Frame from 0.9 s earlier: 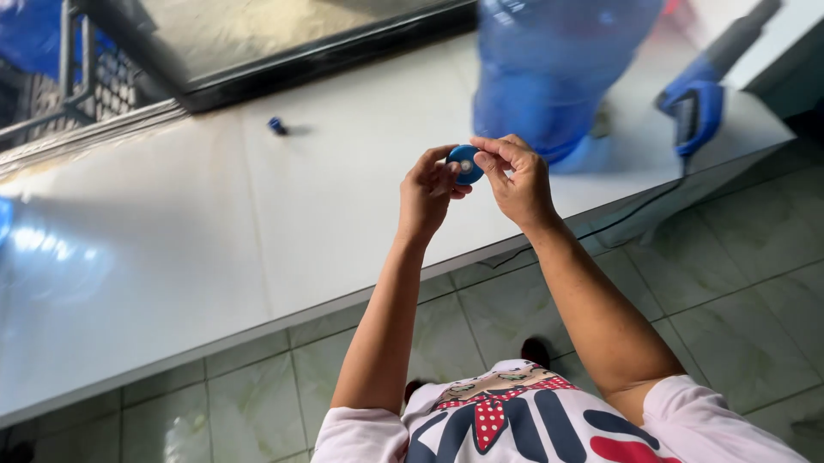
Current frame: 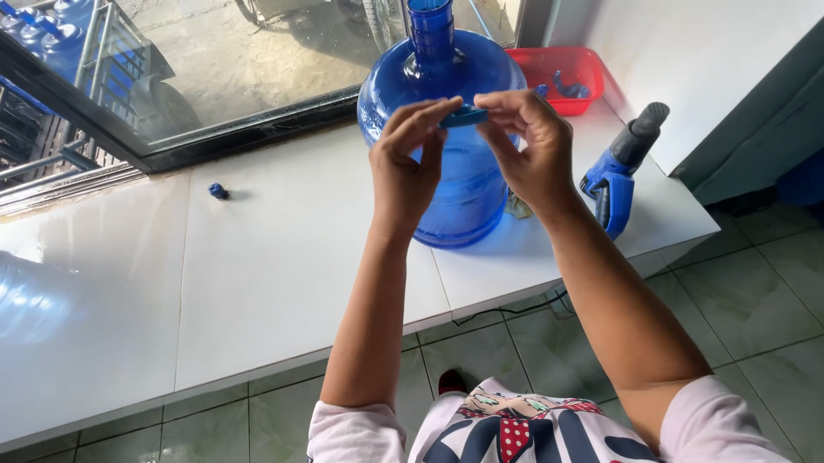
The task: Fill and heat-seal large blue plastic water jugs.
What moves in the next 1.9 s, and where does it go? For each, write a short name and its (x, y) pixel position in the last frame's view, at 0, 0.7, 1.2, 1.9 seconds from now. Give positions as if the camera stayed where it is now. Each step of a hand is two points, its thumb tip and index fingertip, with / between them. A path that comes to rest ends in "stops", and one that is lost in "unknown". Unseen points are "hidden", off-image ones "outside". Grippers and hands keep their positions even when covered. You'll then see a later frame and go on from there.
round blue jug cap: (463, 117) (443, 80) stops
blue and black heat gun: (618, 171) (618, 171) (618, 171) (642, 154)
left hand: (445, 132)/(456, 97) (471, 124)/(464, 90) (605, 179)/(607, 153) (656, 201)/(652, 195)
right hand: (478, 121)/(485, 103) (487, 112)/(482, 95) (616, 166)/(619, 151) (666, 192)/(660, 178)

